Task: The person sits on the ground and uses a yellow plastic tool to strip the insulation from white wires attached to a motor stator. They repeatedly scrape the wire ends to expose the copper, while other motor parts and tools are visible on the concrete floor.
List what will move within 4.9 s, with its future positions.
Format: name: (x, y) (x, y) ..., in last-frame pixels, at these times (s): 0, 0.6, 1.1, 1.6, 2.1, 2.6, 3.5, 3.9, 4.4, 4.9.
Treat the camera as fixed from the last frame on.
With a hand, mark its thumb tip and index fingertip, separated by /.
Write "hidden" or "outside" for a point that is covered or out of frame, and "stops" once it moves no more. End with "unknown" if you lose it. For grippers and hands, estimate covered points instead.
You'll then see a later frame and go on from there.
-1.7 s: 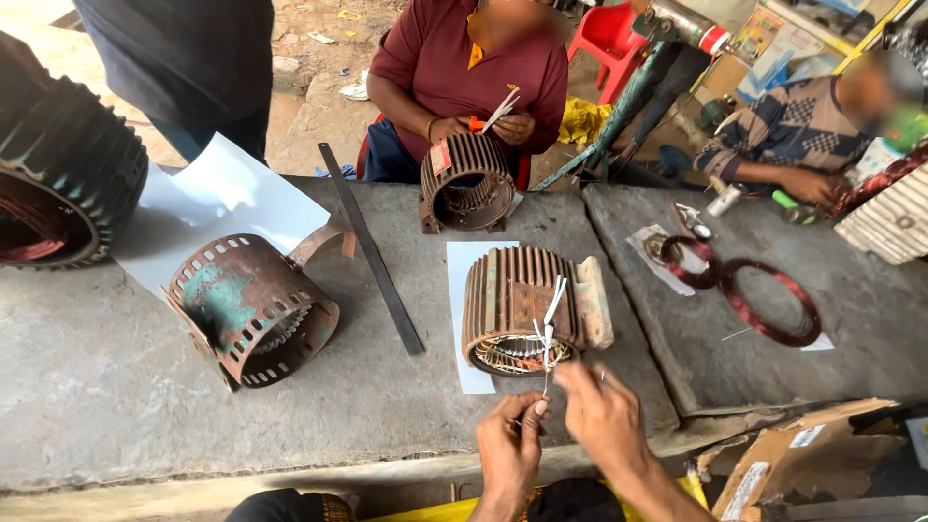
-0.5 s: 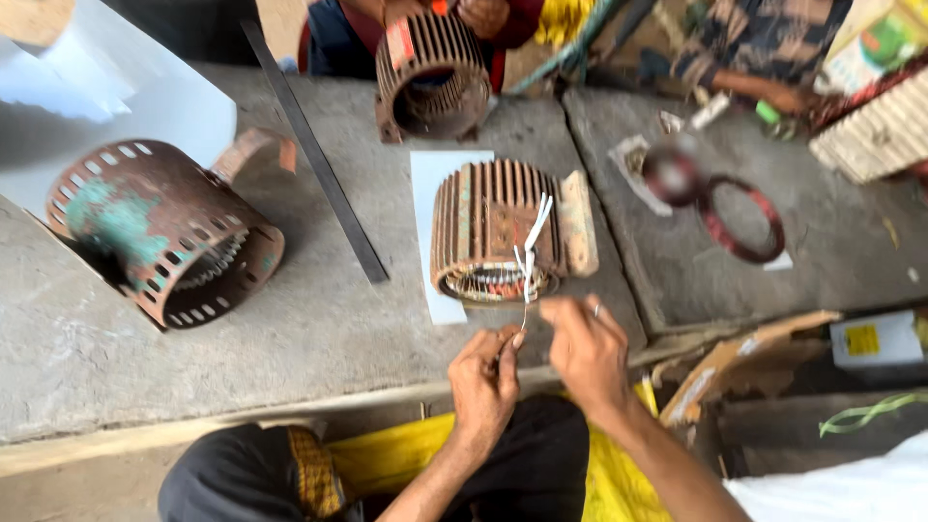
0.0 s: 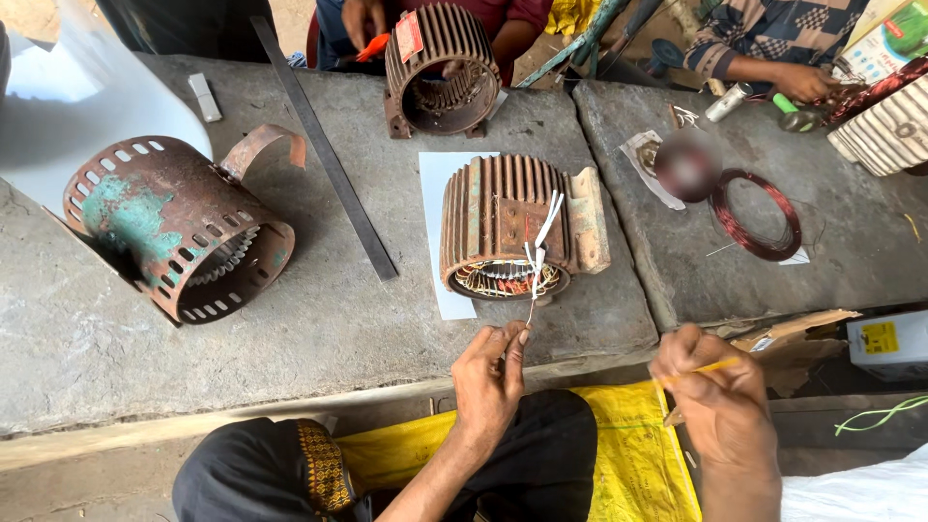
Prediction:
yellow scraper blade: (710, 368) (526, 296) (522, 297) (524, 308) (532, 286) (530, 290) (520, 329) (522, 306) (530, 300) (606, 349)
left hand: (520, 337)/(521, 324) (518, 338)/(519, 322) (513, 340)/(517, 325) (512, 338)/(514, 322) (511, 337)/(515, 321) (508, 336)/(515, 321) (510, 337)/(516, 324) (509, 339)/(510, 328) (504, 348)/(508, 336) (505, 339)/(506, 327)
right hand: (672, 373)/(672, 361) (557, 307)/(543, 297) (559, 318)/(540, 303) (555, 316)/(537, 304) (561, 307)/(542, 295) (559, 315)/(543, 295) (559, 332)/(540, 315) (554, 327)/(541, 309) (555, 318)/(541, 304) (640, 324)/(646, 320)

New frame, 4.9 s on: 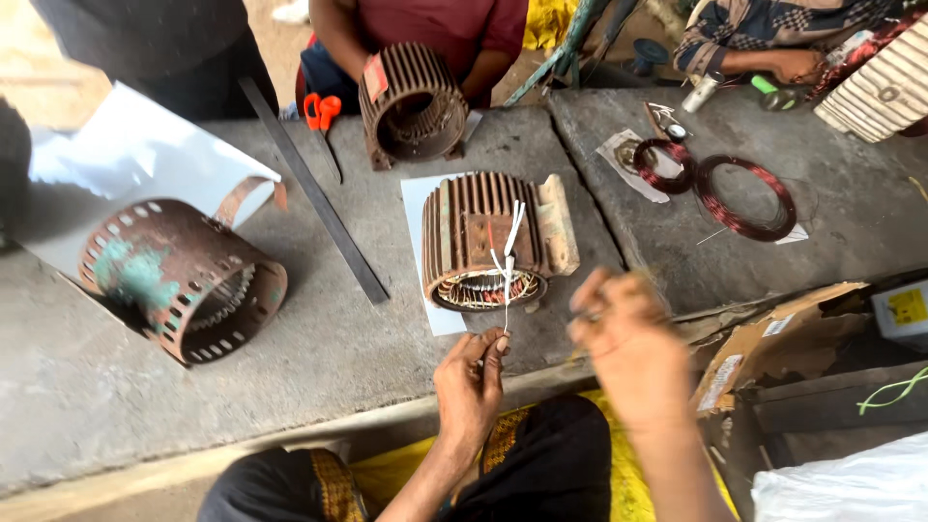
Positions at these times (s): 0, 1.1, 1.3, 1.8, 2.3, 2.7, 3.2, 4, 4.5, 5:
yellow scraper blade: (583, 345) (680, 370) (735, 339) (673, 242) (710, 305) (655, 360) (582, 353) (517, 312) (506, 343) (513, 332)
white stator lead wire: (506, 307) (508, 297) (493, 294) (516, 287) (519, 312) (504, 311) (503, 316) (513, 313) stops
left hand: (500, 346)/(501, 335) (477, 336)/(479, 311) (477, 347)/(473, 332) (495, 333)/(501, 324) (514, 346)/(517, 334) (476, 367)/(485, 330) (502, 349)/(508, 348) (505, 345)/(501, 337) (508, 350)/(509, 341) (508, 349)/(509, 342)
right hand: (613, 319)/(617, 315) (713, 340)/(699, 342) (761, 339)/(754, 337) (708, 228)/(694, 210) (733, 292)/(723, 296) (676, 351)/(665, 343) (583, 345)/(571, 335) (527, 317)/(526, 309) (535, 337)/(524, 327) (535, 330)/(524, 319)

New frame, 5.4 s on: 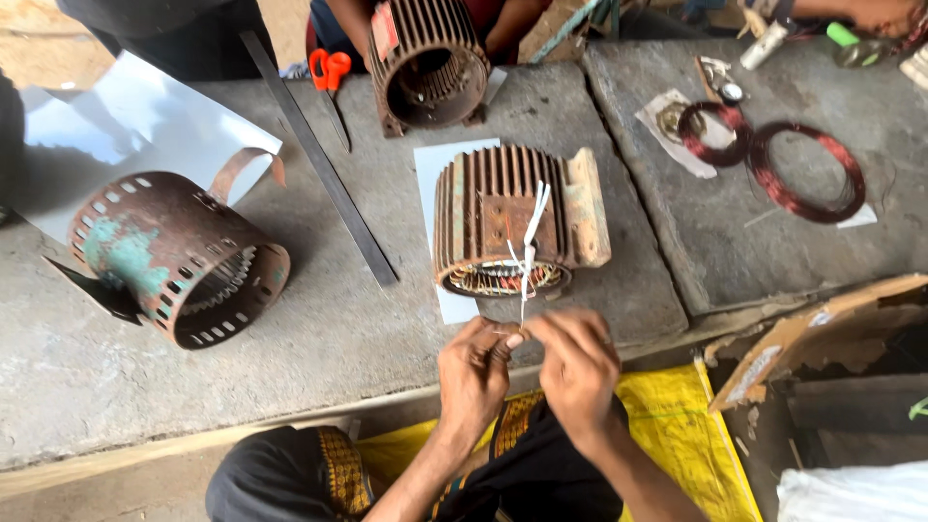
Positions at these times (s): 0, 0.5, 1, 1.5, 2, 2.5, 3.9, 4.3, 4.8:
yellow scraper blade: (513, 329) (523, 332) (524, 324) (524, 317) (517, 337) (517, 330) (516, 340) (519, 332) (521, 304)
right hand: (551, 324)/(537, 312) (553, 332)/(540, 321) (561, 320)/(548, 307) (558, 329)/(537, 315) (561, 330)/(538, 315) (553, 333)/(534, 319) (554, 340)/(532, 324) (553, 339)/(532, 328) (542, 305)/(530, 299)

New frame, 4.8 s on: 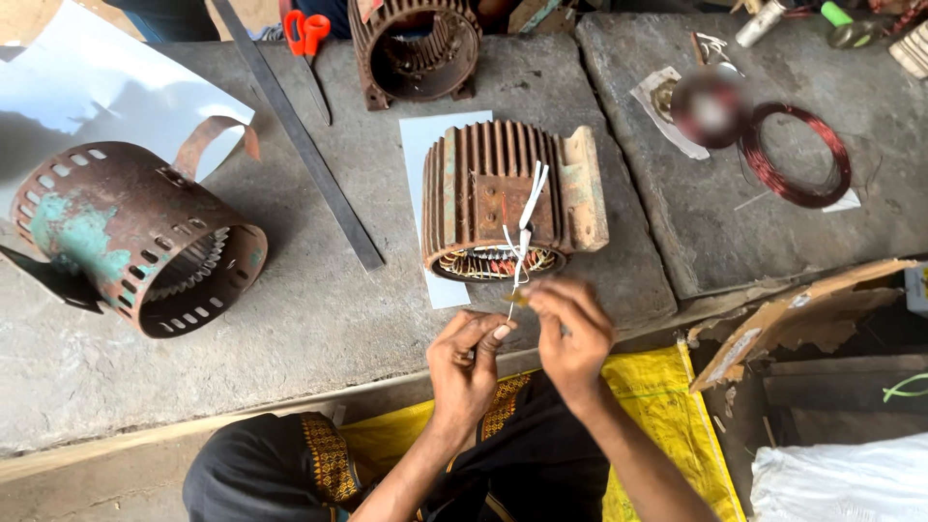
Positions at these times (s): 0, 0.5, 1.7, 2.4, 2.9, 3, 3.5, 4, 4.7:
yellow scraper blade: (518, 297) (562, 327) (576, 358) (567, 303) (550, 294) (543, 285) (533, 297) (523, 308) hidden
left hand: (504, 326)/(511, 317) (504, 344)/(488, 314) (514, 322)/(525, 323) (516, 330)/(516, 313) (522, 330)/(531, 315) (520, 328)/(528, 317) (514, 328)/(522, 322) stops
right hand: (538, 298)/(528, 293) (572, 327)/(576, 313) (587, 355)/(587, 341) (568, 314)/(569, 286) (563, 303)/(557, 280) (561, 297)/(558, 279) (563, 297)/(551, 290) (554, 310)/(545, 303) (562, 317)/(545, 308)

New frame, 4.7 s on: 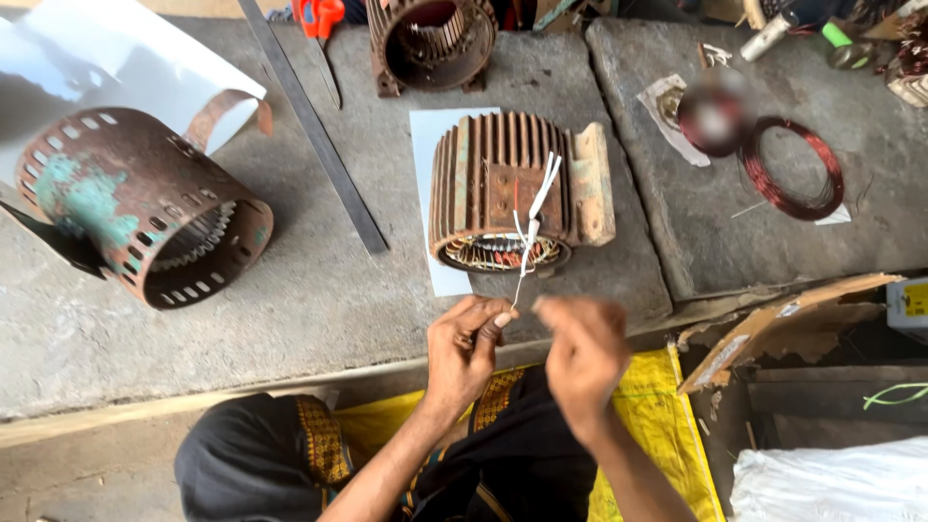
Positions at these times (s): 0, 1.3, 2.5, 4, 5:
yellow scraper blade: hidden (564, 285) (541, 278) (555, 269) (532, 297)
white stator lead wire: (519, 283) (520, 281) (518, 284) (539, 260) (552, 279)
left hand: (506, 313)/(514, 306) (502, 317)/(511, 305) (514, 327)/(518, 316) (545, 299)/(554, 289) (543, 311)/(553, 307)
right hand: (560, 306)/(543, 295) (565, 289)/(577, 272) (548, 296)/(551, 291) (592, 282)/(564, 255) (556, 311)/(558, 302)

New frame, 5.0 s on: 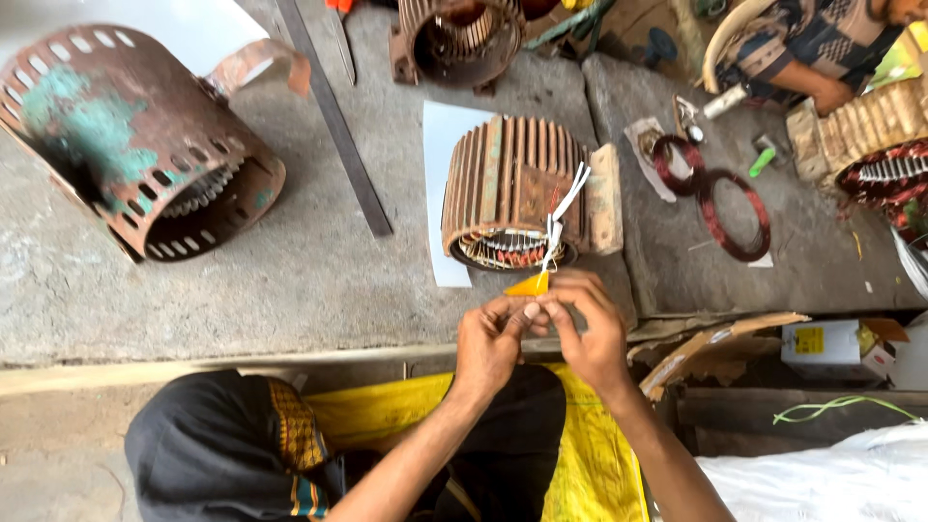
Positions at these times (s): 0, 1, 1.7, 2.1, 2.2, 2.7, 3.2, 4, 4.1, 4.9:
yellow scraper blade: (528, 286) (456, 240) (549, 298) (499, 280) (505, 276) (534, 259) (505, 267) (578, 396) (560, 409) (540, 408)
white stator lead wire: (545, 271) (507, 247) (503, 262) (514, 260) (515, 260) (518, 257) (509, 260) (511, 286) (511, 286) (482, 282)
left hand: (534, 301)/(542, 299) (498, 289)/(501, 283) (505, 296)/(509, 291) (505, 293)/(506, 293) (505, 295)/(505, 296) (507, 299)/(508, 295) (504, 296)/(504, 300) (478, 340)/(473, 339) (481, 335)/(476, 331) (482, 304)/(493, 314)
right hand: (550, 301)/(553, 292) (501, 278)/(499, 271) (583, 327)/(574, 308) (554, 298)/(540, 278) (570, 290)/(548, 272) (570, 288)/(549, 276) (563, 295)/(543, 281) (586, 426)/(569, 424) (572, 437)/(554, 435) (550, 438)/(533, 434)

